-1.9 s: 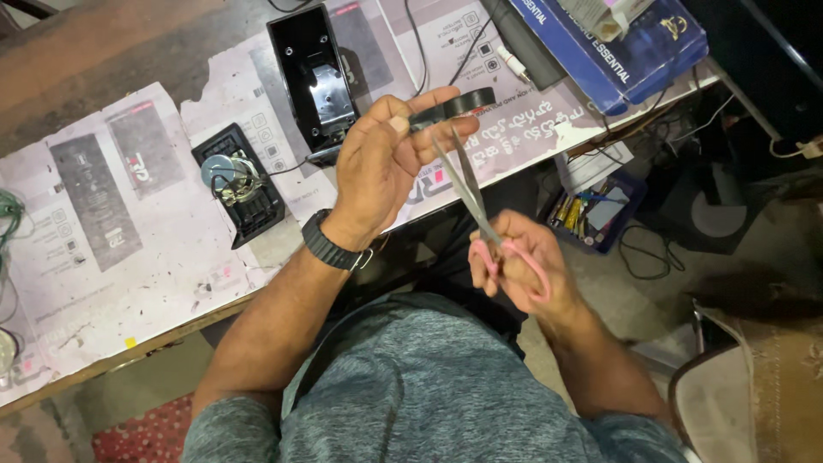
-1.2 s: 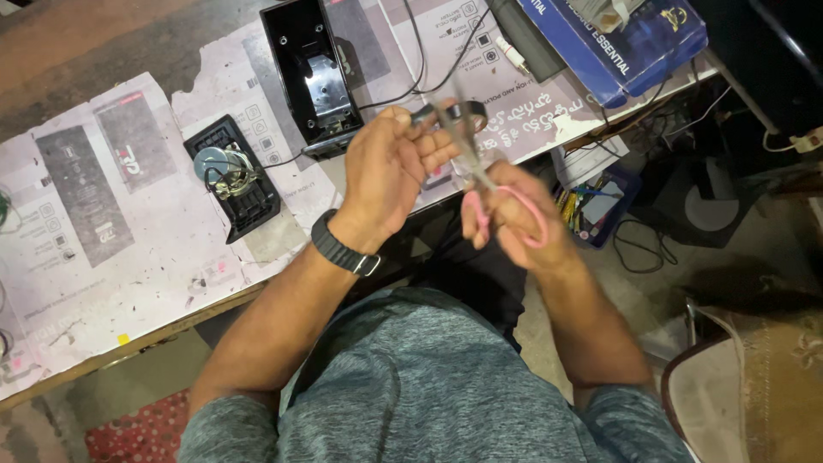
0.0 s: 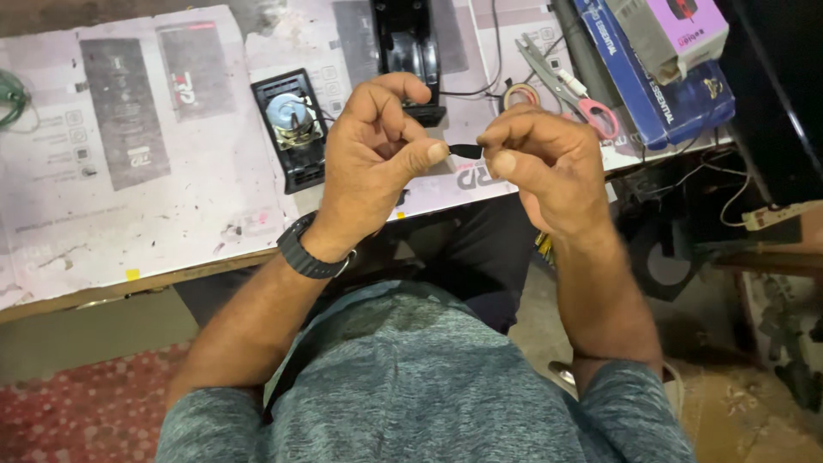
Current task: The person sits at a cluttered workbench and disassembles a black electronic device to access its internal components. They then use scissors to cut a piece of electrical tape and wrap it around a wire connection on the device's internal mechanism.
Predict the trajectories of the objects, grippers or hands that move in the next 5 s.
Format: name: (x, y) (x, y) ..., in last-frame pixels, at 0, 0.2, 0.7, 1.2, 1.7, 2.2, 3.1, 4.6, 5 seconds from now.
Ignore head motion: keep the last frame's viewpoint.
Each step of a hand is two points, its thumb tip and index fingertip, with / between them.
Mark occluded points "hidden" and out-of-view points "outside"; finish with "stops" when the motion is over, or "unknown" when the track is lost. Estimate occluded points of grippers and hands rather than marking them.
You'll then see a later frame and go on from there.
short strip of black tape: (465, 152) (450, 155) (422, 164) (365, 147) (383, 128) (380, 115) (375, 109) (357, 86) (360, 87)
thin black speaker wire: (327, 117) (327, 117) (327, 117) (343, 130) (345, 127) (338, 112) (341, 100) (335, 93) (339, 93)
left hand: (440, 146)/(402, 131) (427, 150)/(389, 137) (282, 151)/(260, 128) (320, 133)/(310, 117) (330, 135)/(321, 129) (347, 126)/(321, 121) (323, 112)/(324, 111) (325, 98)/(332, 101) (329, 100)/(336, 104)
right hand: (499, 162)/(491, 139) (470, 163)/(468, 147) (439, 160)/(427, 140) (373, 143)/(363, 121) (391, 122)/(376, 112) (391, 109)/(376, 99) (386, 100)/(372, 95) (357, 65)/(358, 64) (359, 66)/(367, 61)

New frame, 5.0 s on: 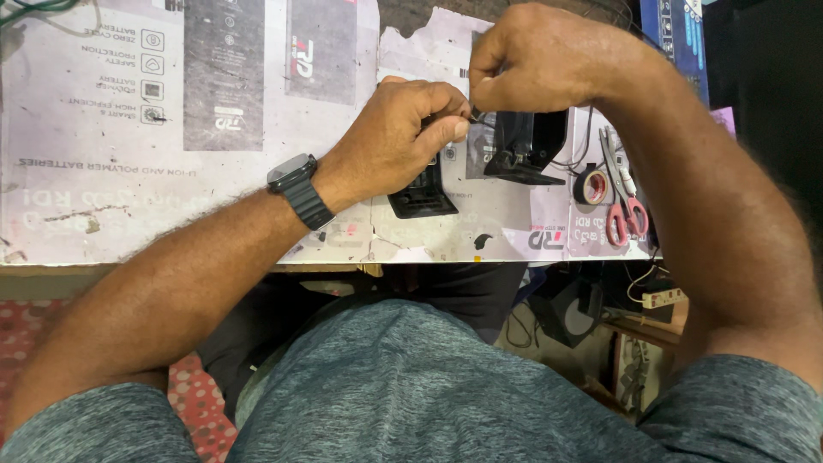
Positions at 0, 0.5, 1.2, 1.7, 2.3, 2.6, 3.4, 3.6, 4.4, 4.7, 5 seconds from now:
short strip of black tape: (478, 116) (474, 115) (470, 117) (468, 110) (473, 107) (468, 114) (466, 115) (467, 114) (467, 116) (475, 125) (473, 134)
left hand: (468, 127)/(463, 129) (470, 128)/(463, 129) (459, 120)/(459, 131) (457, 111)/(458, 125) (458, 117)/(451, 125) (455, 116)/(448, 127) (451, 116)/(450, 130) (454, 117)/(453, 129) stops
right hand: (494, 98)/(495, 94) (487, 102)/(495, 95) (492, 120)/(479, 105) (478, 125)/(474, 106) (472, 123)/(473, 109) (470, 137)/(472, 106) (466, 123)/(474, 110) (469, 125)/(474, 116) (473, 125)/(473, 120) (485, 138)/(479, 119) (485, 137)/(485, 128)

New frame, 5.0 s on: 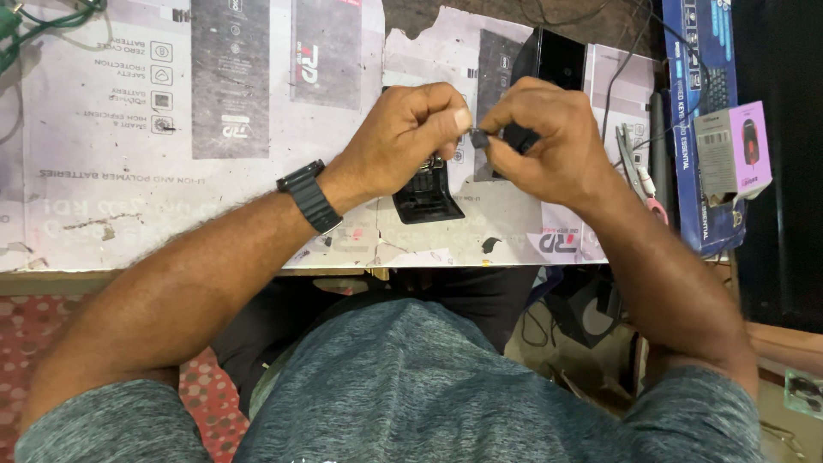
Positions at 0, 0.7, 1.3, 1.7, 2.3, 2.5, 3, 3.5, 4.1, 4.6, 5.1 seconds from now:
short strip of black tape: (478, 138) (483, 157) (479, 178) (469, 175) (472, 184) (471, 185) (466, 183) (455, 181) (443, 176) (463, 180) (464, 190)
thin black speaker wire: (472, 130) (479, 151) (486, 168) (473, 164) (471, 175) (464, 169) (461, 193) (459, 177) (455, 175) (463, 176) (467, 195)
left hand: (465, 123)/(459, 141) (480, 163)/(472, 175) (446, 169)/(456, 130) (452, 164)/(460, 154) (465, 201)/(461, 201) (470, 190)/(465, 195) (460, 177)/(446, 189) (449, 176)/(442, 191) (431, 169)/(418, 165) (458, 180)/(456, 204) (457, 175)/(455, 194)
right hand: (491, 140)/(490, 131) (489, 161)/(496, 149) (500, 184)/(514, 149) (487, 177)/(495, 166) (482, 180)/(491, 177) (478, 185)/(488, 185) (473, 192)/(480, 189) (469, 184)/(476, 179) (471, 182)/(476, 184) (471, 184)/(476, 183) (464, 200)/(469, 188)

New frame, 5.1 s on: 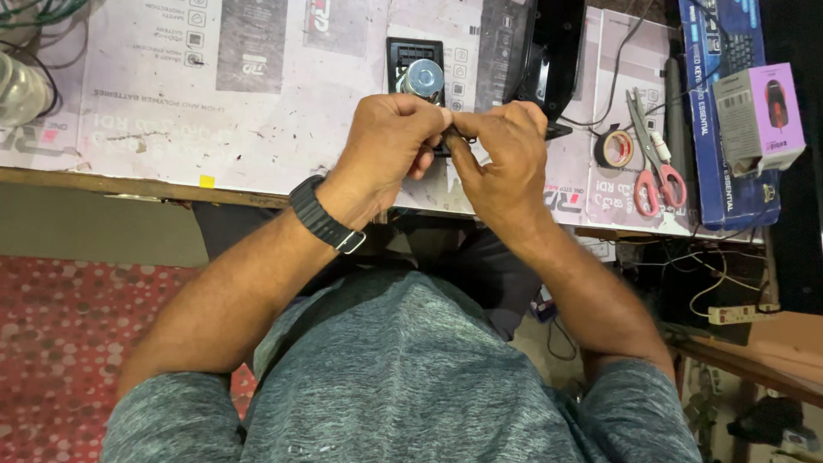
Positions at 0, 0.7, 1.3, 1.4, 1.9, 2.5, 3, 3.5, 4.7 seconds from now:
short strip of black tape: (451, 126) (449, 119) (456, 119) (456, 118) (453, 107) stops
thin black speaker wire: (454, 131) (454, 133) (460, 131) (460, 130) (459, 120) (463, 123) (465, 123) (460, 115) (463, 124)
left hand: (445, 113)/(444, 132) (440, 114)/(439, 130) (442, 115)/(443, 128) (442, 114)/(443, 127) (441, 107)/(441, 117) (443, 108)/(445, 116) (445, 104)/(438, 126) (452, 103)/(444, 123) (441, 106)/(444, 113)
right hand: (452, 137)/(453, 120) (476, 115)/(473, 94) (472, 112)/(462, 116) (471, 121)/(463, 118) (476, 112)/(461, 108) (466, 102)/(459, 109) (462, 103)/(457, 112) (464, 105)/(459, 114) (475, 100)/(459, 106)

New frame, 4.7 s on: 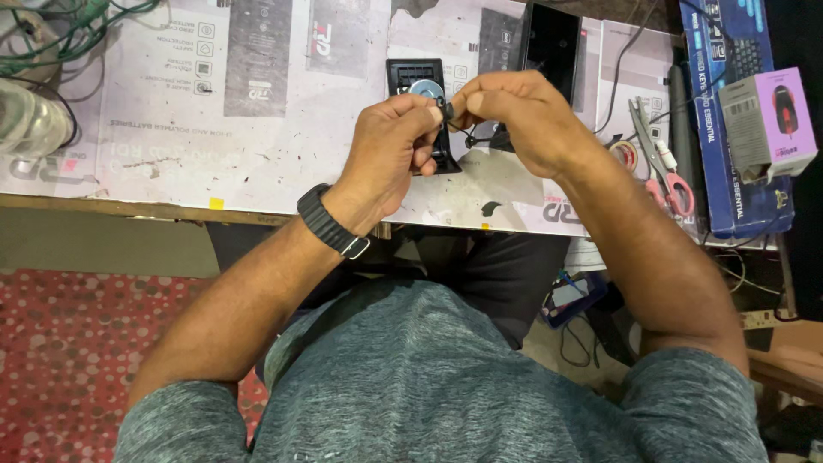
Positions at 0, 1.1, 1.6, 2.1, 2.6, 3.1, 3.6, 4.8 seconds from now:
thin black speaker wire: (458, 129) (445, 105) (435, 105) (440, 111) (433, 117) (434, 99) (440, 96) (453, 121)
left hand: (436, 112)/(439, 118) (432, 110)/(436, 105) (427, 105)/(428, 106) (435, 110)/(433, 109) (431, 111)/(429, 111) (434, 111)/(416, 118) (432, 106)/(411, 115) (439, 107)/(440, 120)
right hand: (468, 104)/(453, 111) (451, 114)/(455, 110) (442, 112)/(450, 105) (455, 103)/(449, 110) (444, 117)/(443, 121) (444, 111)/(443, 115) (447, 119)/(446, 110) (459, 110)/(465, 91)

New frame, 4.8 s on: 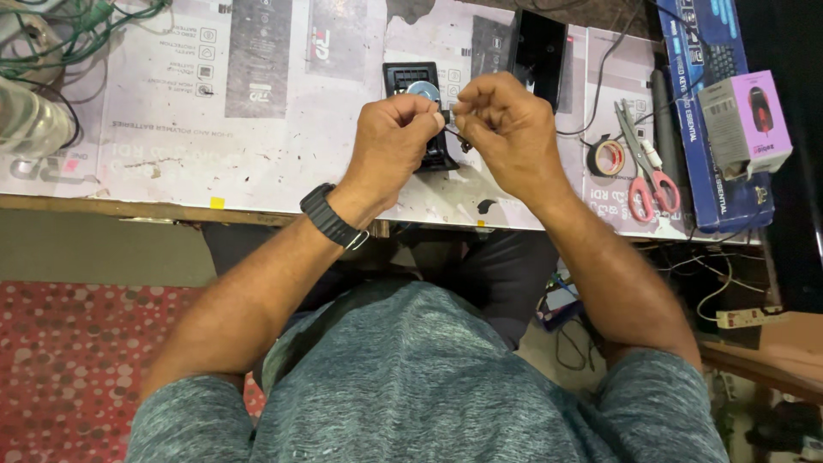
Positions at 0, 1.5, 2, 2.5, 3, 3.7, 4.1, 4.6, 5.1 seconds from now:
thin black speaker wire: (453, 131) (452, 136) (450, 140) (458, 134) (450, 126) (452, 111) (451, 111) (452, 118) hidden
left hand: (439, 117)/(440, 129) (436, 115)/(445, 126) (438, 120)/(442, 132) (441, 107)/(444, 126) (440, 104)/(443, 121) (447, 116)/(450, 117) (454, 118)/(452, 122) (456, 123)/(445, 129) (461, 118)/(447, 129)
right hand: (459, 120)/(465, 102) (458, 123)/(455, 130) (455, 127)/(454, 132) (456, 141)/(472, 115) (448, 136)/(459, 130) stops

